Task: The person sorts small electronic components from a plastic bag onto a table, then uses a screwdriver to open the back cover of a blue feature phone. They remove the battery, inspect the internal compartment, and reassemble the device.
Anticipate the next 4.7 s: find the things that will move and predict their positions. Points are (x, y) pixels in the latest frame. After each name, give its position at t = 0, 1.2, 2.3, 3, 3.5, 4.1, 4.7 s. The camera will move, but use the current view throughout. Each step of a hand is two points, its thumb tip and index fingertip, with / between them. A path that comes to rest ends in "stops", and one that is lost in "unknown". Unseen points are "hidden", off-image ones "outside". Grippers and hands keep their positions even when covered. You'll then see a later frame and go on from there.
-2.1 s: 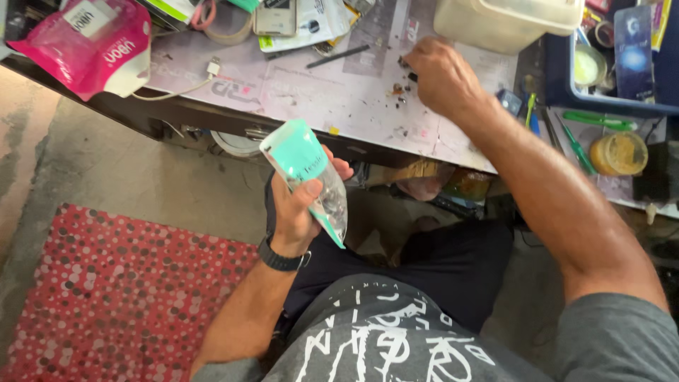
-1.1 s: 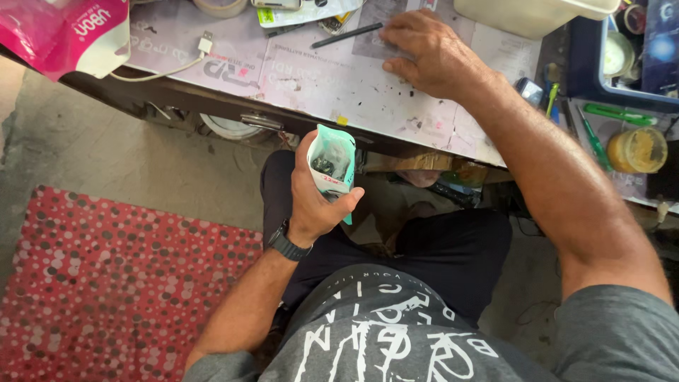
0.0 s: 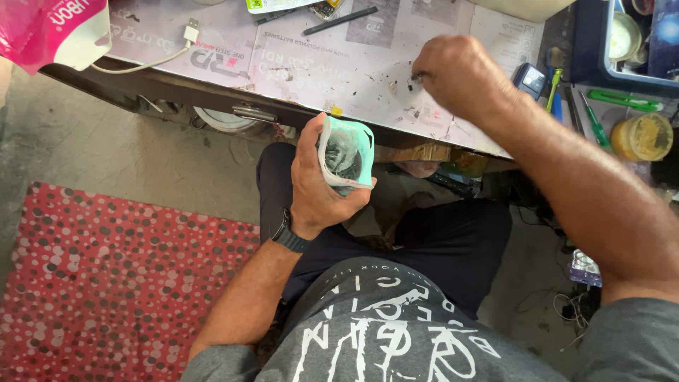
teal and white plastic pouch: (346, 154) (358, 141) (363, 151) (356, 146) (355, 143) (345, 154) (346, 165)
cluster of small metal components: (418, 77) hidden hidden hidden (448, 82) (443, 72) (461, 89)
left hand: (370, 181)/(321, 116) (391, 164)/(352, 102) (380, 172)/(335, 113) (376, 166)/(326, 110) (380, 166)/(328, 108) (377, 171)/(321, 108) (371, 179)/(325, 114)
right hand: (425, 76)/(424, 73) (367, 135)/(371, 121) (436, 85)/(428, 82) (436, 87)/(436, 86) (438, 62)/(438, 49) (462, 81)/(457, 64) (464, 86)/(466, 82)

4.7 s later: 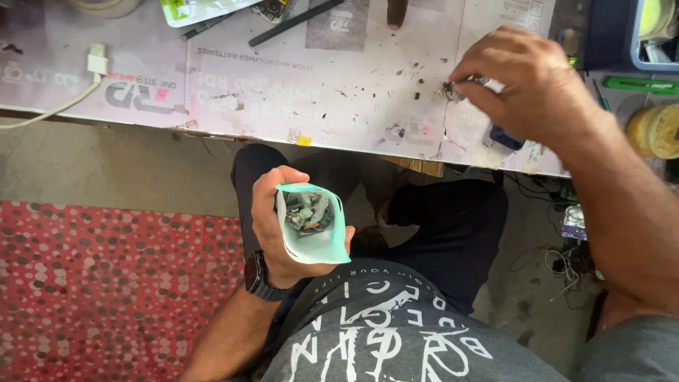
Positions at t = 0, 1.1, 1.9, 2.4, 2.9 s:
teal and white plastic pouch: (313, 222) (317, 221) (331, 197) (355, 115) hidden
cluster of small metal components: (454, 89) (472, 76) (494, 55) stops
left hand: (348, 224)/(276, 170) (355, 227)/(281, 167) (359, 198)/(301, 158) (362, 141)/(310, 64) outside
right hand: (457, 86)/(459, 80) (472, 86)/(468, 73) (498, 63)/(497, 48) (484, 62)/(454, 34) outside

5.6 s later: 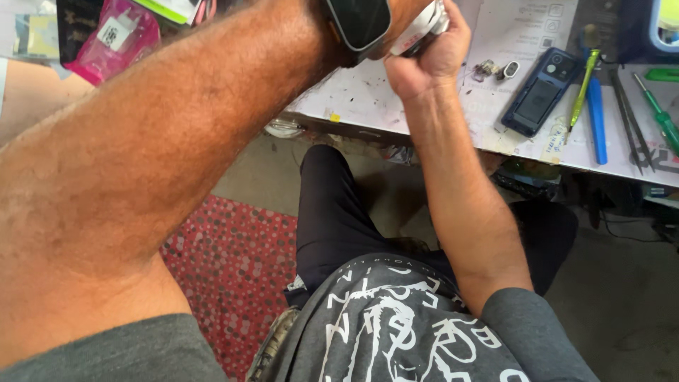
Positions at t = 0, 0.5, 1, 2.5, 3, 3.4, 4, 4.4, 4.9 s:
teal and white plastic pouch: hidden hidden (367, 13) (296, 54) (313, 53) (302, 46) (303, 50) (301, 65) (307, 72)
handful of dark electronic components: hidden hidden outside (414, 61) (410, 23) outside hidden hidden hidden

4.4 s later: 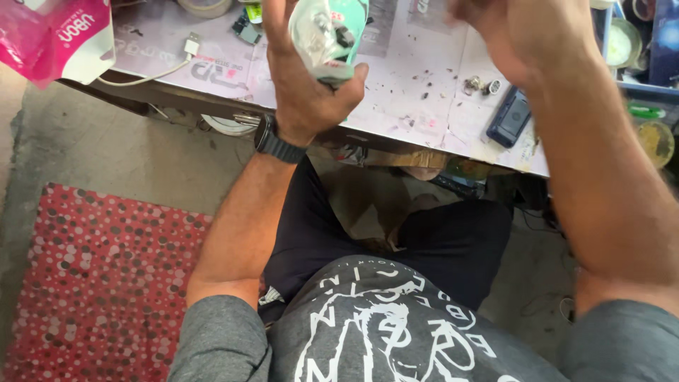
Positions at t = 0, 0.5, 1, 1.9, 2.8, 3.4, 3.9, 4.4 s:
teal and white plastic pouch: (329, 37) (333, 47) (341, 45) (363, 37) (312, 53) (310, 51) (306, 45) (315, 47)
left hand: (358, 65)/outside (363, 87)/(287, 4) (366, 82)/(298, 2) (383, 84)/outside (352, 94)/(278, 14) stops
right hand: outside (494, 103)/(489, 77) (477, 94)/(468, 87) (381, 50)/(362, 38) (467, 26)/(474, 26) (502, 82)/(498, 75) (474, 71)/(469, 69) (417, 98)/(415, 87)

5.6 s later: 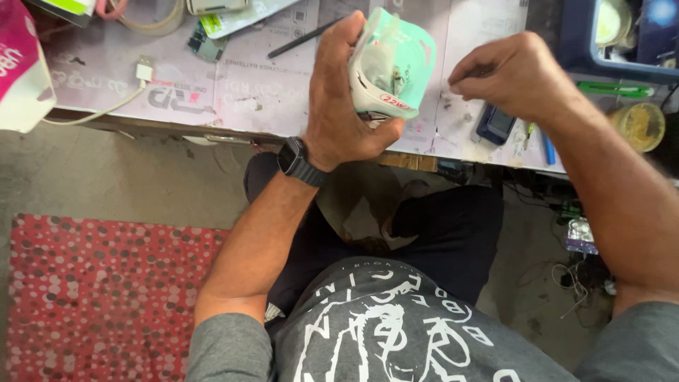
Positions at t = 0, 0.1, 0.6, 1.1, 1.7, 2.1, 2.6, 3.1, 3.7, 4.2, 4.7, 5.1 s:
teal and white plastic pouch: (393, 67) (391, 67) (396, 74) (393, 70) (390, 72) (393, 73) (395, 74) (402, 72) (401, 71) (402, 75) (396, 58) (408, 53)
left hand: (395, 111)/(350, 26) (399, 110)/(354, 25) (403, 111)/(362, 26) (410, 117)/(358, 29) (409, 126)/(355, 30) (409, 117)/(357, 30) (403, 115)/(359, 36) (410, 113)/(375, 28) (409, 111)/(372, 33) (409, 114)/(374, 32) (401, 99)/outside (408, 96)/(373, 3)
right hand: (458, 85)/(456, 76) (475, 73)/(475, 64) (436, 50)/(428, 37) (476, 123)/(475, 112) (448, 112)/(445, 94) (448, 116)/(445, 110) (503, 80)/(503, 71) (424, 66)/(427, 50) (455, 101)/(458, 96) (451, 119)/(455, 113) (484, 62)/(484, 61) (449, 27)/(461, 10)

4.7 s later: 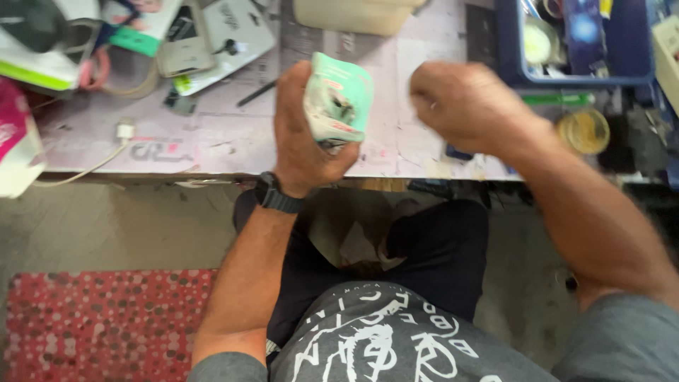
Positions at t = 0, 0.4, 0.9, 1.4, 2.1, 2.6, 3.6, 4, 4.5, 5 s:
teal and white plastic pouch: (338, 102) (347, 97) (237, 258) (282, 274) (499, 225) (514, 262) (584, 71) outside outside outside
left hand: (353, 133)/(305, 62) (359, 130)/(307, 65) (292, 270)/(198, 215) (318, 282)/(248, 240) (502, 268)/(473, 179) (527, 249)/(524, 243) unknown
right hand: (416, 96)/(418, 95) (369, 77)/(376, 63) (377, 95)/(370, 77) (368, 84)/(366, 83) (493, 227)/(492, 202) (529, 261)/(531, 252) (610, 73)/(619, 51) outside outside outside

